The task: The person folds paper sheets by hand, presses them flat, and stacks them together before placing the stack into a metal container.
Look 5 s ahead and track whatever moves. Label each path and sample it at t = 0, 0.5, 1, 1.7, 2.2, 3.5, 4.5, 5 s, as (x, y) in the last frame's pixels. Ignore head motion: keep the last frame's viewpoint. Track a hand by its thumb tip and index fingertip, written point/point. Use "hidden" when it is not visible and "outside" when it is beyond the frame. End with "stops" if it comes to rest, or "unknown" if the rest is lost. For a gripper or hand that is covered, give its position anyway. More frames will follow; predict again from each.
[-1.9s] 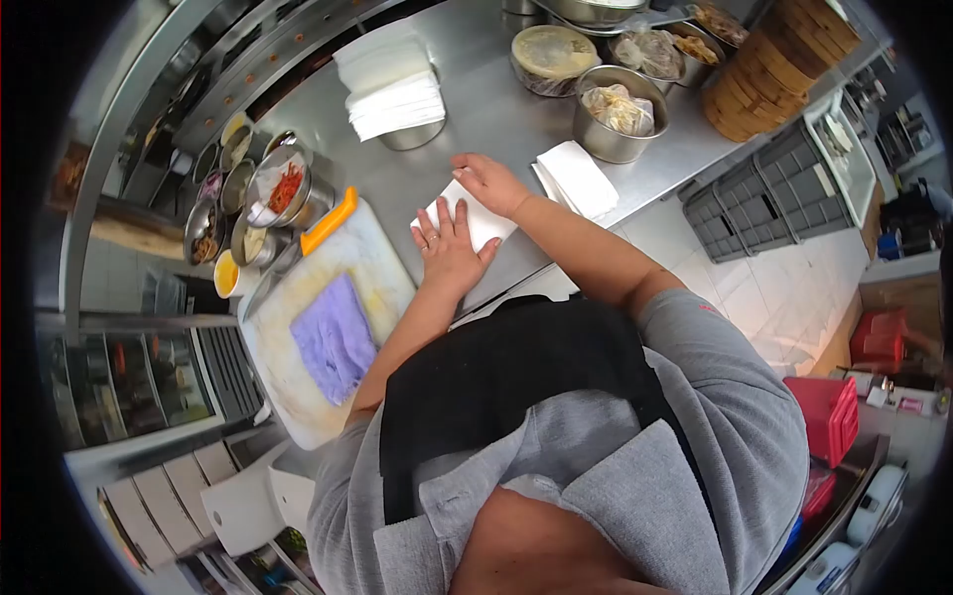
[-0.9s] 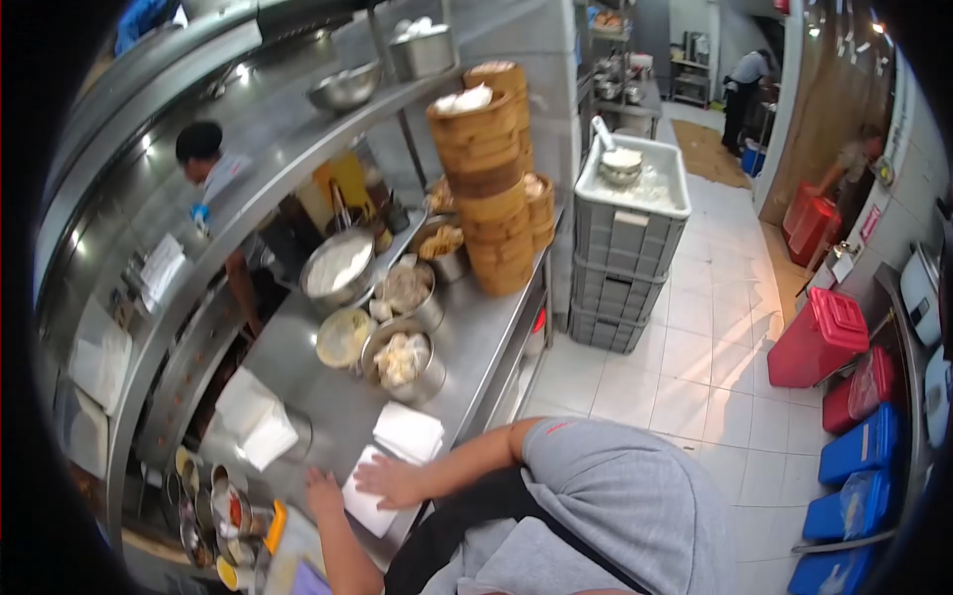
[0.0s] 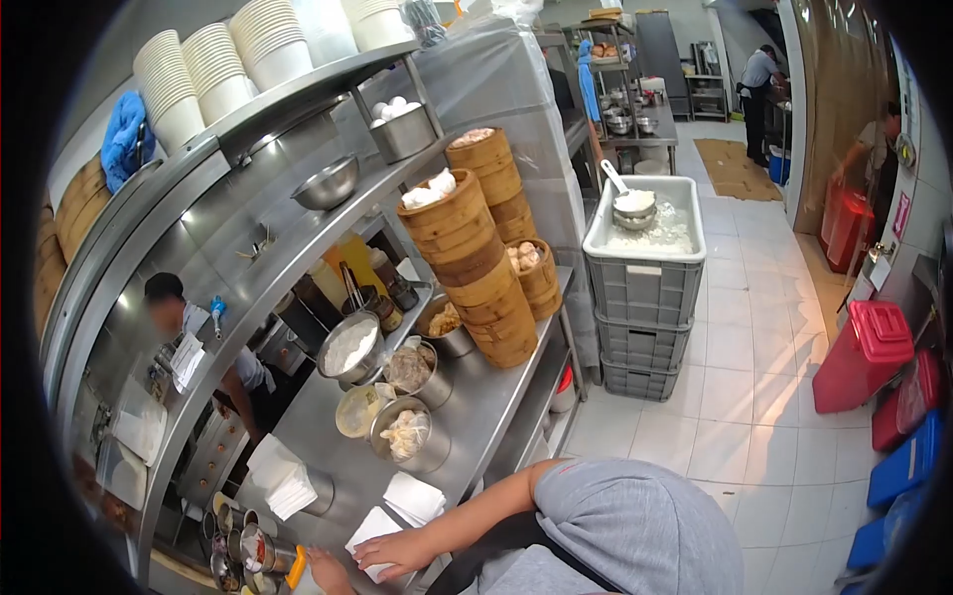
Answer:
left hand: (349, 561)/(317, 549) (548, 570)/(543, 569) outside unknown
right hand: (386, 580)/(364, 568) (568, 546)/(566, 544) outside (681, 568)/(671, 571) (715, 557)/(703, 552) (420, 521)/(416, 509) (423, 495)/(427, 484) (424, 495)/(428, 487)

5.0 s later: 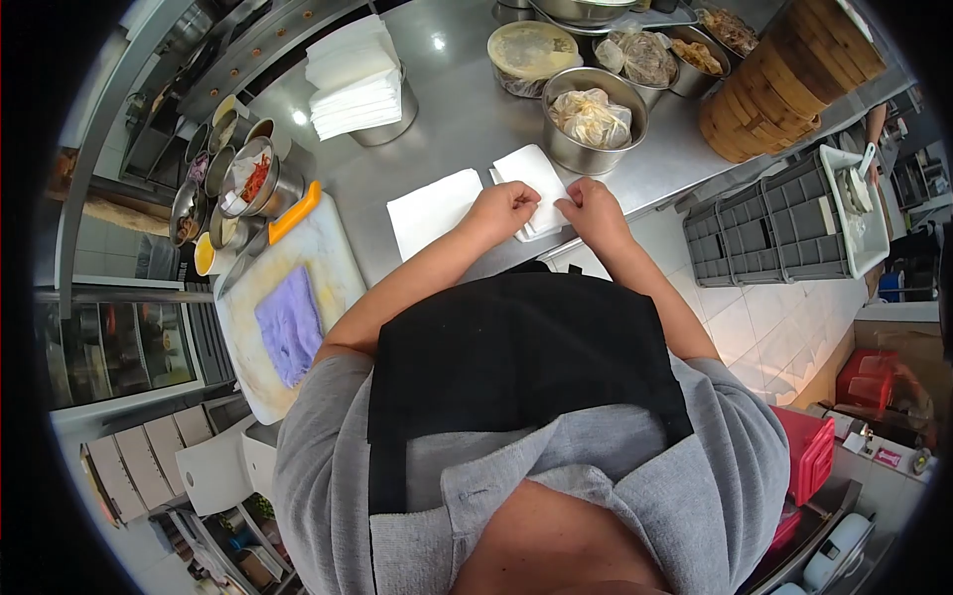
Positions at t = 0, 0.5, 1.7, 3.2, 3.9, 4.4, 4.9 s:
white paper sheet: (533, 181) (509, 177) (489, 205) (433, 216) (417, 218) stops
white paper sheets: hidden hidden (533, 183) (533, 183) (533, 183) (515, 174) (490, 207)
left hand: (536, 207)/(535, 201) (520, 187)/(510, 191) (471, 173)/(493, 180) (402, 221)/(370, 201) (461, 222)/(458, 189) (496, 195)/(487, 180) (481, 204)/(484, 180)
right hand: (565, 202)/(574, 196) (521, 223)/(523, 218) (520, 214)/(504, 187) (467, 204)/(471, 168) (558, 204)/(567, 186) (540, 187)/(543, 178) (519, 204)/(518, 196)

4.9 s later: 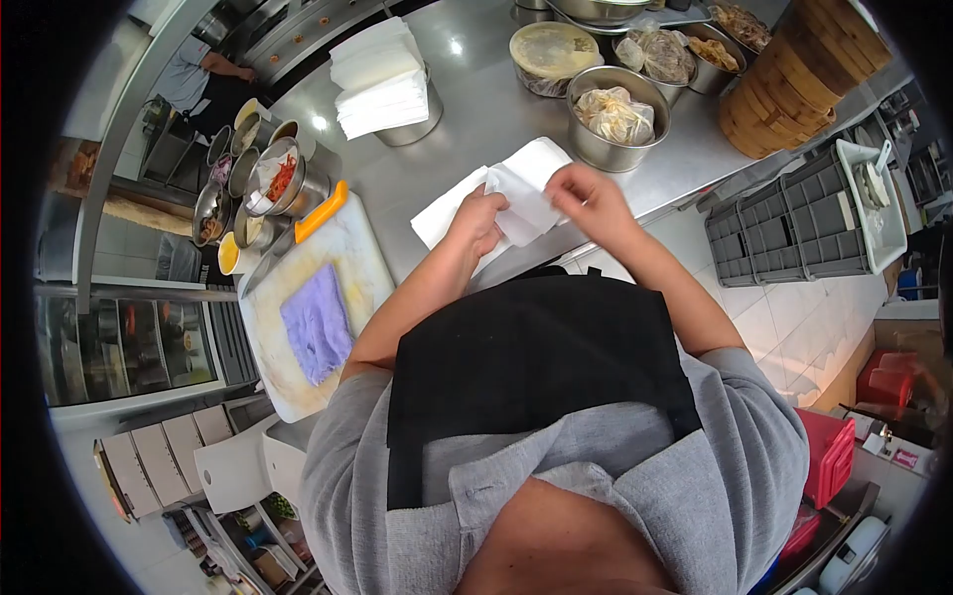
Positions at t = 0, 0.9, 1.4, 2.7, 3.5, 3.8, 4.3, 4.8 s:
white paper sheets: (520, 204) (514, 200) (513, 198) (506, 182) (484, 184) (474, 173) (452, 184) (457, 180)
left hand: (510, 201)/(512, 178) (515, 192)/(517, 179) (513, 192)/(517, 182) (501, 171)/(520, 171) (446, 168)/(502, 165) (467, 175)/(509, 174) (449, 186)/(463, 177) (431, 195)/(441, 185)
right hand: (549, 199)/(548, 191) (572, 189)/(577, 170) (572, 185)/(581, 167) (522, 200)/(520, 183) (497, 195)/(498, 181) (492, 209)/(493, 187) (475, 172)/(473, 180) (495, 140)/(495, 142)

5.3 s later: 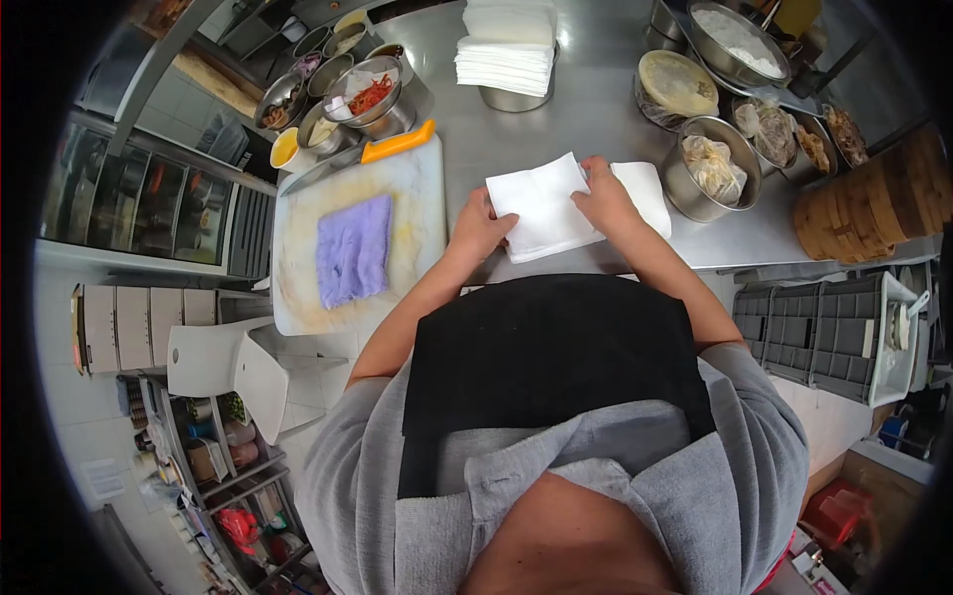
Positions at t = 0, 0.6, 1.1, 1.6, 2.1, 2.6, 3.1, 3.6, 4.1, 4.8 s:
white paper sheet: (642, 196) (642, 196) (642, 196) (642, 196) (642, 196) (642, 196) (641, 201) (641, 191) (636, 191) (613, 194)
left hand: (515, 217)/(498, 193) (514, 227)/(478, 186) (554, 234)/(541, 182) (552, 247)/(516, 184) (550, 244)/(516, 179) (537, 239)/(518, 177) (643, 204)/(642, 199) (644, 180)/(637, 196) (630, 181)/(631, 193) (590, 163)/(618, 166)
right hand: (578, 194)/(588, 166) (581, 200)/(588, 171) (532, 202)/(532, 171) (515, 179)/(524, 153) (527, 174)/(537, 141) (601, 220)/(601, 207) (661, 229)/(670, 218) (637, 234)/(631, 225) (634, 232)/(628, 226) (659, 210)/(672, 196)

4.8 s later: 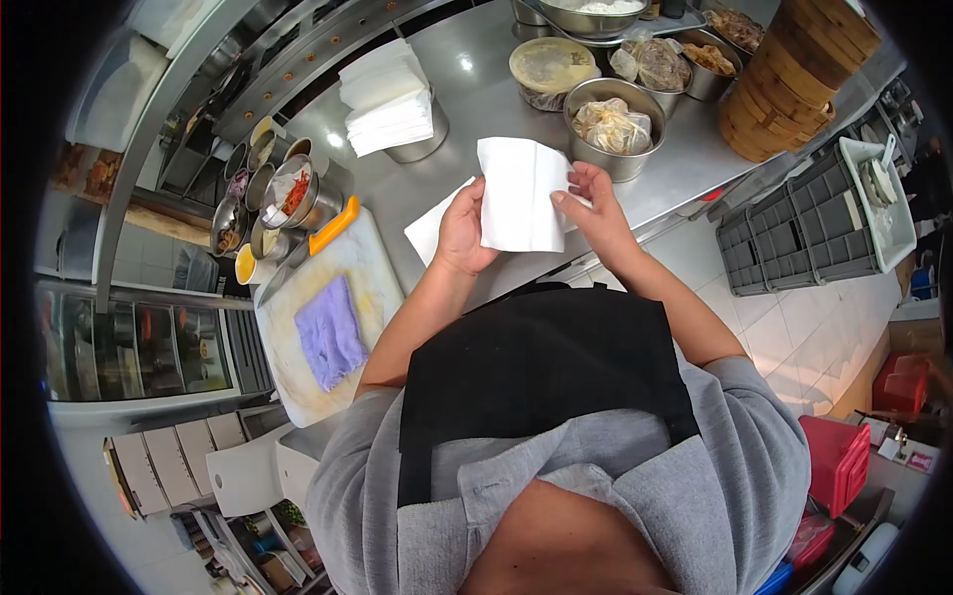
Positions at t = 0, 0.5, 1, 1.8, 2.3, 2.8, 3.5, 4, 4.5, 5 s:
white paper sheet: (523, 195) (462, 211) (457, 230) (450, 237) (453, 225) stops
white paper sheet: hidden (558, 187) (558, 187) (558, 187) (558, 187) (558, 187) (558, 187) (561, 187) (553, 185) (535, 181)
left hand: (480, 178)/(508, 169) (420, 230)/(423, 236) (421, 246)/(423, 253) (422, 252)/(412, 259) (471, 238)/(446, 209) (474, 241)/(447, 209) (483, 240)/(457, 204) (554, 201)/(549, 191) (544, 181)/(541, 191) (530, 173)/(537, 182)
right hand: (562, 190)/(573, 171) (492, 190)/(500, 163) (487, 206)/(489, 181) (474, 208)/(461, 191) (450, 240)/(447, 210) (463, 243)/(473, 201) (509, 216)/(508, 189) (584, 212)/(596, 197) (580, 199)/(582, 196) (552, 220)/(556, 217)

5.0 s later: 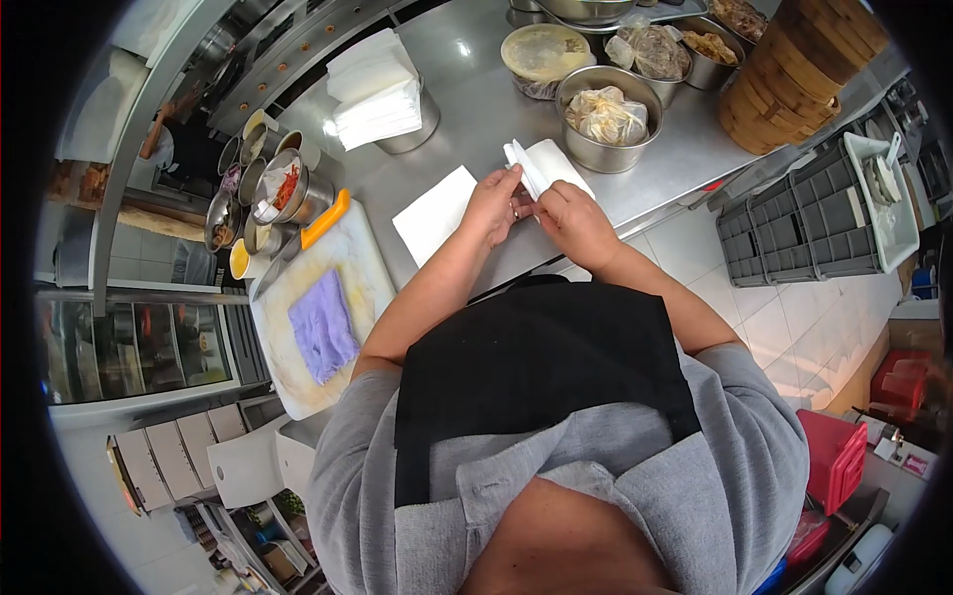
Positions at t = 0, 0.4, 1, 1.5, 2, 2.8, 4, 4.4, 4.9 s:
white paper sheet: (526, 173) (528, 165) (432, 206) (419, 221) (443, 217) stops
white paper sheet: (558, 170) (558, 170) (558, 170) (558, 170) (558, 170) (558, 170) (558, 170) (548, 175) (526, 172)
left hand: (520, 164)/(528, 173) (491, 157)/(500, 155) (388, 203)/(394, 206) (368, 238)/(375, 240) (406, 231)/(405, 239) (468, 236)/(436, 197) (500, 215)/(481, 174) (555, 205)/(547, 187) (520, 171)/(527, 178)
right hand: (541, 214)/(546, 210) (543, 193)/(572, 148) (477, 175)/(482, 171) (449, 189)/(457, 170) (471, 191)/(475, 175) (422, 238)/(419, 205) (582, 195)/(586, 177) (575, 197)/(580, 187) (547, 216)/(547, 211)

